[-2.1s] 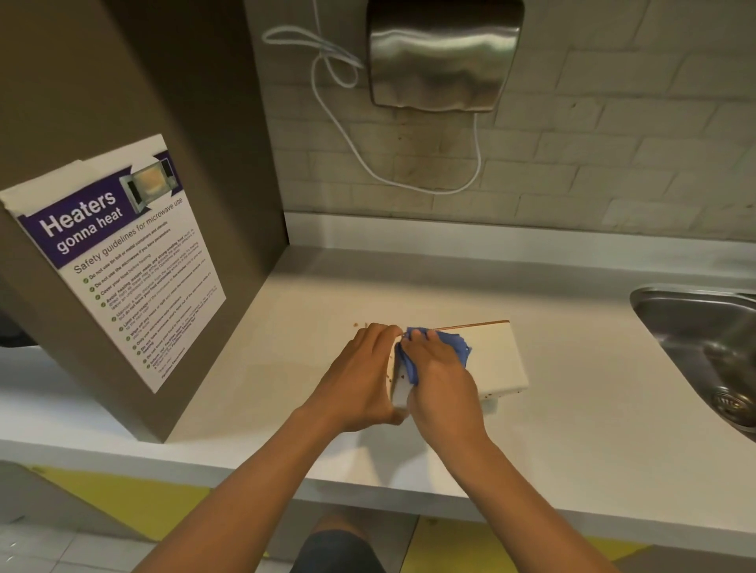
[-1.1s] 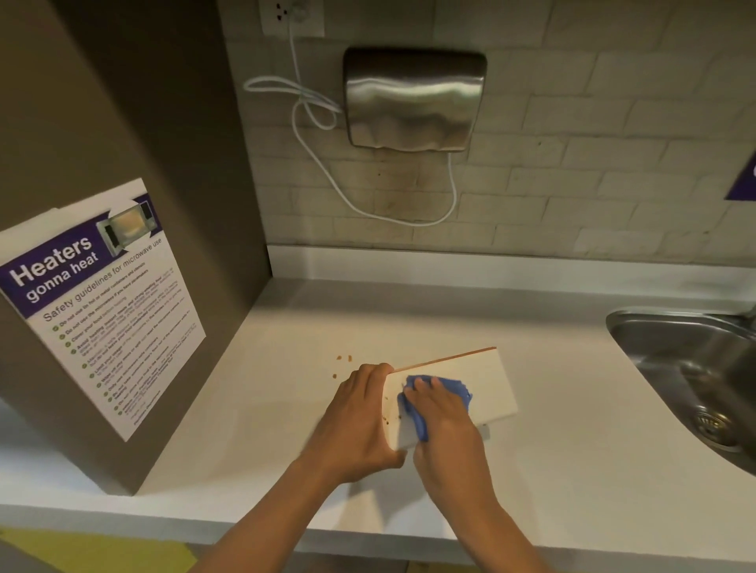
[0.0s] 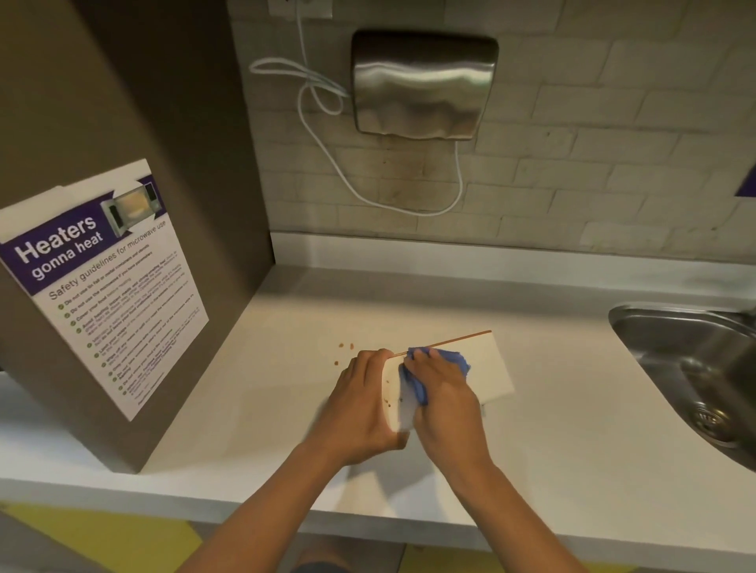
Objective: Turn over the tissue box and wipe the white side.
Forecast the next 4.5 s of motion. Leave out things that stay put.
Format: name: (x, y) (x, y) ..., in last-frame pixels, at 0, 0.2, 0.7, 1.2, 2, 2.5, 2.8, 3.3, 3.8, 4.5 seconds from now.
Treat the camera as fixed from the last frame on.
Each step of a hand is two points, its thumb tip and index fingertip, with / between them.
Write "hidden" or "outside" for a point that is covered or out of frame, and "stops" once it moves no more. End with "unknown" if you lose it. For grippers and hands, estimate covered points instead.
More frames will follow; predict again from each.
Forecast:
blue cloth: (435, 372) (439, 383) (443, 366) (426, 378) (439, 392) (425, 389) (408, 394) (414, 397) (432, 389) (422, 410)
left hand: (411, 434)/(397, 360) (412, 434)/(397, 360) (414, 434)/(398, 359) (421, 438)/(388, 362) (425, 450)/(393, 368) (423, 443)/(396, 369) (431, 444)/(399, 372) (427, 443)/(394, 370) (421, 446)/(390, 371) (420, 445)/(385, 370)
right hand: (412, 393)/(406, 369) (428, 399)/(417, 375) (418, 385)/(416, 364) (416, 396)/(409, 360) (418, 413)/(416, 377) (406, 402)/(408, 375) (390, 418)/(385, 390) (401, 412)/(392, 388) (416, 398)/(408, 385) (404, 442)/(401, 402)

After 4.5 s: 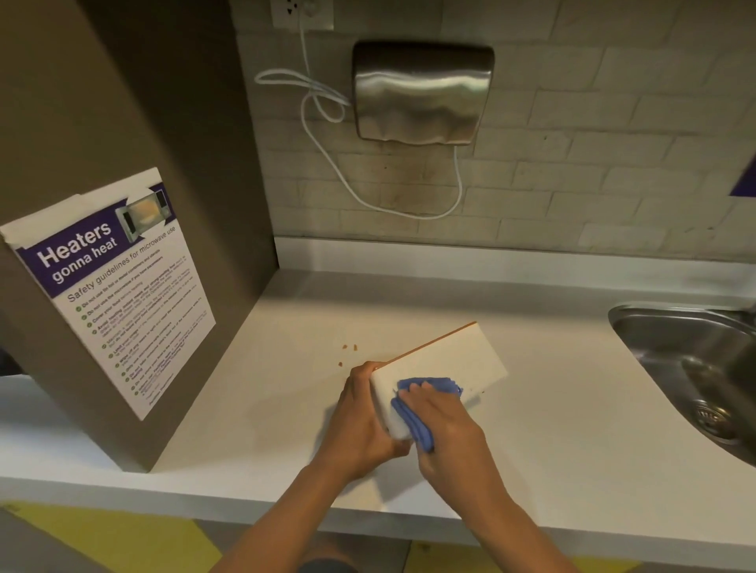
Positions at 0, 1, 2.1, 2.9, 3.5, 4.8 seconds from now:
blue cloth: (425, 408) (444, 402) (439, 390) (444, 360) (468, 355) (414, 377)
right hand: (408, 438)/(404, 400) (425, 416)/(423, 388) (417, 403)/(420, 368) (424, 368)/(423, 341) (446, 361)/(446, 336) (409, 388)/(401, 357)

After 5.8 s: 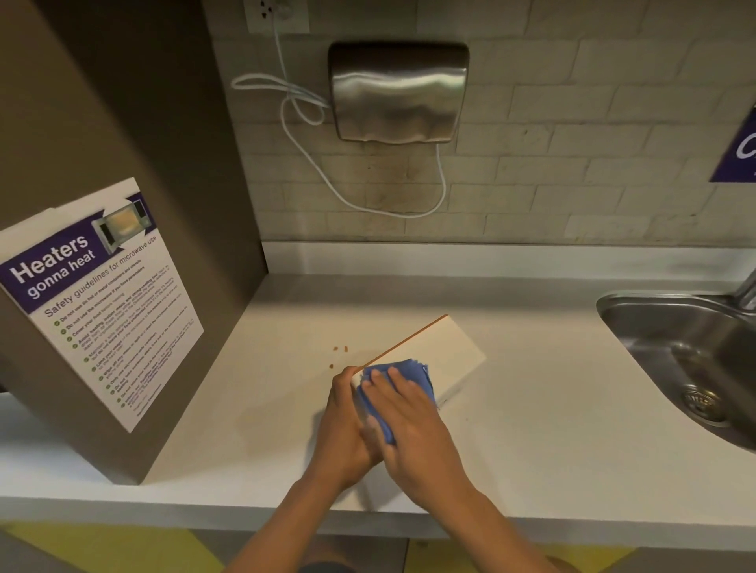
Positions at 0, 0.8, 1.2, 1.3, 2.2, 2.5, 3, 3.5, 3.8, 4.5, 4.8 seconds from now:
white tissue box with orange rim: (418, 378) (432, 368) (421, 366) (423, 366) (418, 359) (425, 358) (428, 354) stops
blue cloth: (396, 393) (417, 370) (436, 347) (445, 349) (474, 360) (491, 370) (479, 346) (463, 359) (466, 334) (462, 354) (459, 340)
left hand: (405, 422)/(369, 369) (413, 418)/(397, 341) (419, 412)/(422, 321) (426, 410)/(431, 319) (403, 400)/(393, 313) (422, 402)/(400, 315) (429, 398)/(405, 314) (426, 390)/(401, 310) (430, 388)/(401, 309) stops
right hand: (375, 415)/(370, 378) (393, 426)/(411, 338) (415, 419)/(420, 308) (424, 417)/(422, 315) (443, 406)/(462, 320) (468, 387)/(479, 341) (481, 373)/(476, 324) (463, 404)/(451, 342) (461, 369)/(447, 318) (446, 389)/(443, 331) (429, 365)/(445, 311)

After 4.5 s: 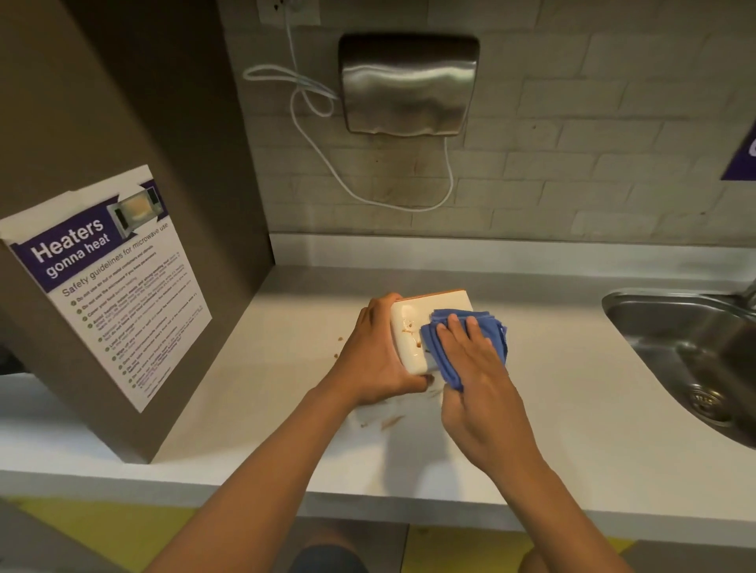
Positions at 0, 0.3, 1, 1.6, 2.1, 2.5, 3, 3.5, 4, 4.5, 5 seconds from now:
white tissue box with orange rim: (428, 343) (427, 339) (425, 337) (425, 337) (434, 336) (423, 333) (424, 331) (424, 332) (424, 330) (417, 328) (417, 330)
blue cloth: (465, 343) (463, 329) (463, 310) (445, 302) (482, 302) (440, 309) (422, 316) (430, 306) (464, 302) (458, 302) (439, 293)
left hand: (435, 378)/(408, 303) (439, 377)/(408, 299) (434, 376)/(403, 299) (437, 374)/(407, 302) (434, 377)/(400, 298) (433, 369)/(402, 299) (434, 357)/(403, 294) (437, 361)/(404, 294) (440, 372)/(398, 300) (434, 357)/(391, 292) (436, 366)/(394, 296)
right hand: (449, 376)/(447, 319) (433, 352)/(450, 300) (456, 324)/(452, 288) (432, 320)/(419, 288) (485, 290)/(466, 283) (423, 329)/(412, 292) (416, 343)/(391, 303) (414, 330)/(399, 296) (474, 307)/(460, 287) (434, 311)/(424, 289) (419, 306)/(406, 285)

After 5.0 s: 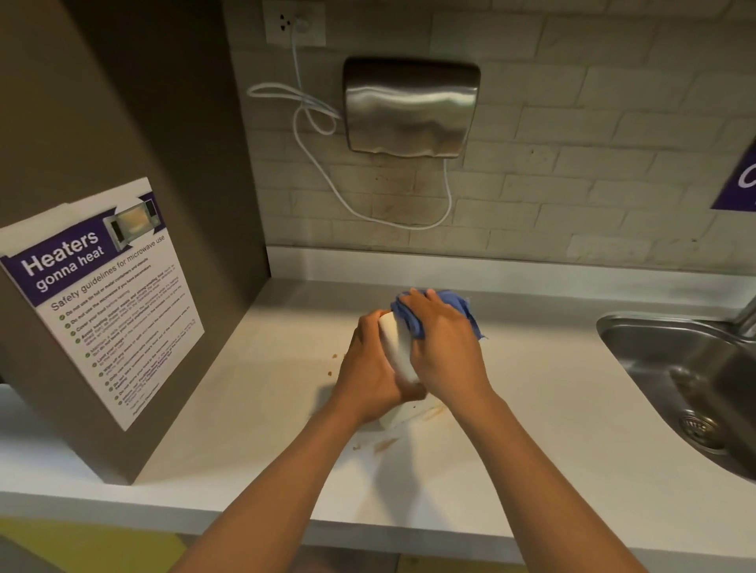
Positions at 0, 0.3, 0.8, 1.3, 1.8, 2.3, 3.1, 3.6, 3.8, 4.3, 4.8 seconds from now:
white tissue box with orange rim: (413, 352) (423, 353) (429, 354) (423, 351) (428, 355) (434, 365) (425, 383) (440, 386) stops
blue cloth: (437, 315) (425, 341) (435, 361) (430, 335) (442, 344) (480, 342) (499, 384) (510, 387) (516, 400) (521, 403) (502, 404)
left hand: (432, 390)/(391, 316) (431, 370)/(399, 323) (435, 386)/(393, 321) (434, 378)/(394, 319) (441, 393)/(399, 320) (460, 407)/(447, 325) (380, 422)/(379, 348) (396, 427)/(388, 350) (399, 428)/(393, 352) stops
right hand: (417, 329)/(404, 306) (408, 371)/(394, 337) (412, 402)/(408, 366) (396, 358)/(395, 338) (418, 385)/(410, 305) (446, 409)/(446, 315) (470, 431)/(479, 350) (484, 428)/(487, 357) (488, 429)/(498, 370) (514, 406)/(517, 379) (486, 432)/(486, 380)

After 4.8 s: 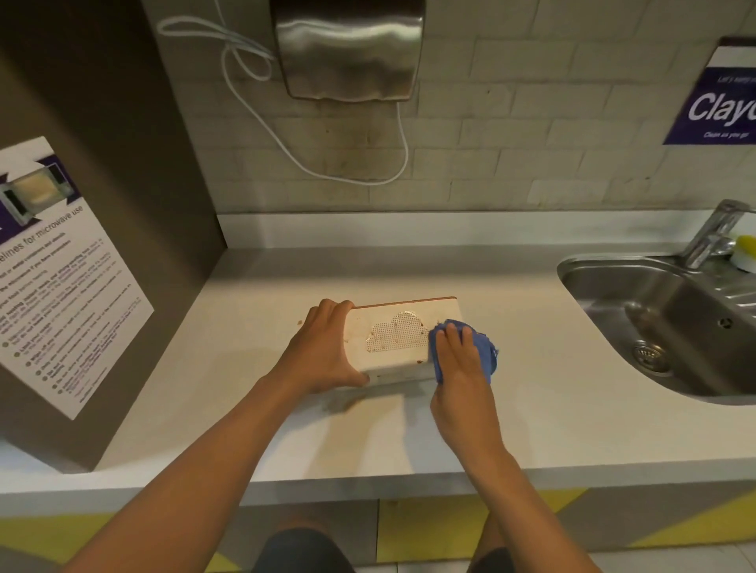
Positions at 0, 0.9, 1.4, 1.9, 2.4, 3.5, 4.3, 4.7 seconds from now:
blue cloth: (463, 351) (460, 337) (464, 337) (466, 342) (462, 325) (450, 316) (435, 327) (410, 341)
right hand: (450, 379)/(447, 329) (436, 358)/(434, 318) (443, 359)/(446, 320) (448, 371)/(443, 328) (450, 344)/(443, 313) (420, 333)/(417, 304) (411, 341)/(404, 310) (394, 361)/(386, 330)

